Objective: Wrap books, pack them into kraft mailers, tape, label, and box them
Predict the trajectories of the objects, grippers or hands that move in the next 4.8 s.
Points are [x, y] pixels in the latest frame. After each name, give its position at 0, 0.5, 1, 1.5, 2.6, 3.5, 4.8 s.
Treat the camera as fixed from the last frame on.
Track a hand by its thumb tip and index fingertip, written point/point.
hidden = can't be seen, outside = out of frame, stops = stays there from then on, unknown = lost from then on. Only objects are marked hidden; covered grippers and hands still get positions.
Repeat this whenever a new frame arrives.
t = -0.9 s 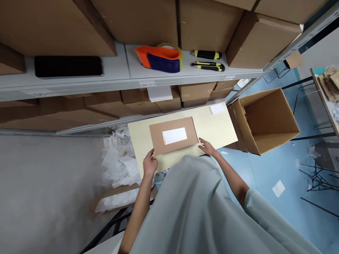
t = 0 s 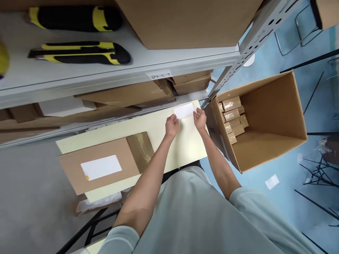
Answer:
white shipping label: [184, 111] [184, 111] [185, 111] [195, 107] [218, 109] [115, 210] outside
left hand: [177, 120]/[177, 116] [178, 117]/[176, 115] [177, 113]/[177, 114] [193, 116]/[194, 106] [197, 115]/[196, 107] [100, 227]/[121, 214] outside
right hand: [194, 111]/[195, 108] [195, 112]/[194, 110] [195, 109]/[195, 108] [202, 100]/[201, 102] [221, 108]/[218, 111] [115, 223]/[117, 197] outside

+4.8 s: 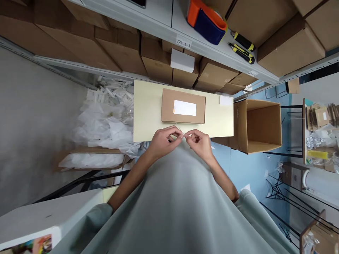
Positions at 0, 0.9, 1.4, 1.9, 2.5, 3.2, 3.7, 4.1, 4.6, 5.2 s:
white shipping label: [184, 135] [205, 119] [188, 110] [188, 114] [185, 112] [185, 106] [185, 108] stops
right hand: [184, 135]/[185, 137] [208, 122]/[207, 125] [181, 129]/[177, 126] [203, 112]/[202, 114] [197, 121]/[194, 123] [197, 108]/[196, 109] [198, 110]/[196, 111] [197, 111]/[195, 112] [196, 111]/[194, 112] [191, 112]/[192, 103]

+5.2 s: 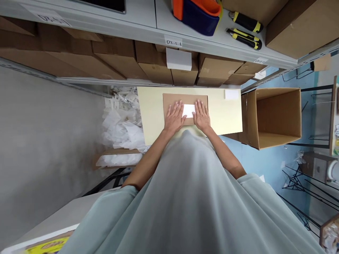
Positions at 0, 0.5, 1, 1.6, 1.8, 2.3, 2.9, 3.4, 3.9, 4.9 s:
kraft mailer box: [185, 110] [185, 110] [184, 111] [177, 103] stops
white shipping label: [188, 111] [187, 111] [184, 111] [179, 101] stops
orange and blue tape dispenser: [197, 15] [197, 15] [197, 15] [191, 14] [191, 14] [215, 102] [225, 126] [228, 129] [224, 124] [212, 113]
left hand: [188, 115]/[185, 104] [186, 115]/[186, 105] [164, 125]/[162, 117] [167, 78]/[166, 64] [178, 80]/[178, 66] [218, 120]/[216, 117] [226, 127]/[221, 120] [225, 134]/[224, 133] [199, 130]/[199, 130] [181, 118]/[176, 119]
right hand: [193, 113]/[194, 103] [193, 115]/[193, 105] [206, 124]/[202, 119] [198, 30]/[202, 9] [194, 24]/[198, 10] [221, 108]/[209, 108] [228, 135]/[225, 128] [232, 138]/[228, 131] [228, 130]/[228, 126] [213, 119]/[213, 115]

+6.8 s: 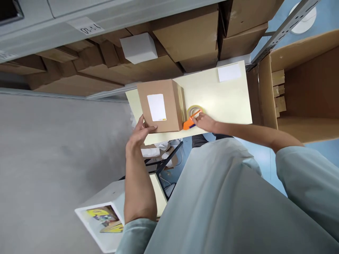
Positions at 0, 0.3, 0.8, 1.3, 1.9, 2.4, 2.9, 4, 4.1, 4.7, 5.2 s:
kraft mailer box: [162, 107] [168, 107] [169, 109] [168, 107] [160, 118] [162, 118] [163, 118] [168, 122] [169, 122] [169, 122] [157, 135]
white shipping label: [157, 107] [164, 107] [163, 108] [164, 107] [158, 119] [159, 119] [161, 119] [165, 124] [166, 124] [167, 123] [157, 135]
orange and blue tape dispenser: [193, 118] [188, 128] [216, 117] [202, 81] [192, 131] [215, 124] [203, 94] [211, 116] [222, 101] [207, 100] [198, 78]
left hand: [157, 123]/[151, 114] [148, 108]/[147, 108] [151, 107]/[148, 108] [151, 107]/[148, 108] [182, 113]/[183, 110] [190, 118]/[188, 115] [191, 120]/[189, 117] [188, 109]/[187, 107] [191, 111]/[189, 108] [194, 121]/[197, 116] [191, 113]/[190, 99]
right hand: [199, 120]/[194, 118] [193, 132]/[189, 131] [222, 120]/[215, 118] [208, 84]/[203, 80] [195, 136]/[191, 134] [221, 127]/[214, 123] [211, 101]/[205, 95] [218, 117]/[212, 116] [225, 106]/[220, 104] [212, 108]/[209, 104] [198, 86]/[199, 78]

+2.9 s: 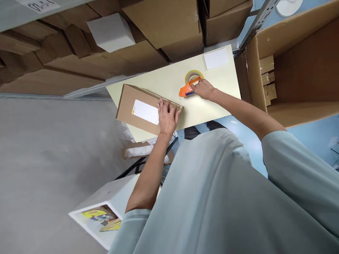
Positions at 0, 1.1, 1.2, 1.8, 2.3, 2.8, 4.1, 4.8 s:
kraft mailer box: [148, 111] [154, 114] [155, 114] [155, 114] [140, 127] [144, 132] [155, 111] [117, 110]
white shipping label: [146, 111] [151, 117] [152, 116] [153, 116] [140, 127] [145, 127] [154, 113] [114, 135]
orange and blue tape dispenser: [191, 84] [201, 107] [211, 91] [196, 90] [181, 64] outside outside outside
left hand: [180, 111]/[178, 108] [175, 100]/[174, 98] [179, 102]/[177, 99] [183, 112]/[186, 107] [178, 102]/[175, 87] unknown
right hand: [199, 90]/[193, 85] [208, 107]/[202, 106] [215, 95]/[210, 93] [201, 97]/[198, 94] [180, 71]/[181, 63] outside [180, 97]/[176, 100] [169, 107]/[169, 98]

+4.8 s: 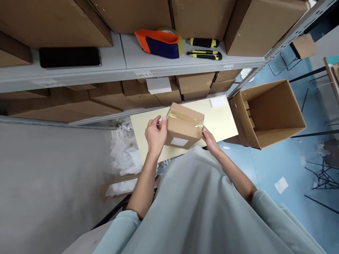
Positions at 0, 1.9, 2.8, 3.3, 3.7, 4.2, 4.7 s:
kraft mailer box: [184, 126] [208, 129] [222, 122] [285, 101] [263, 118] [247, 120] [248, 121]
white shipping label: [179, 142] hidden hidden [288, 94] hidden hidden hidden
left hand: [164, 118]/[162, 116] [196, 128]/[196, 128] [211, 125]/[205, 128] [274, 110]/[266, 108] [257, 124]/[255, 122] [244, 124]/[242, 124] [253, 122]/[252, 121]
right hand: [203, 127]/[198, 122] [228, 128]/[225, 128] [229, 120]/[227, 122] [295, 106]/[292, 103] unknown

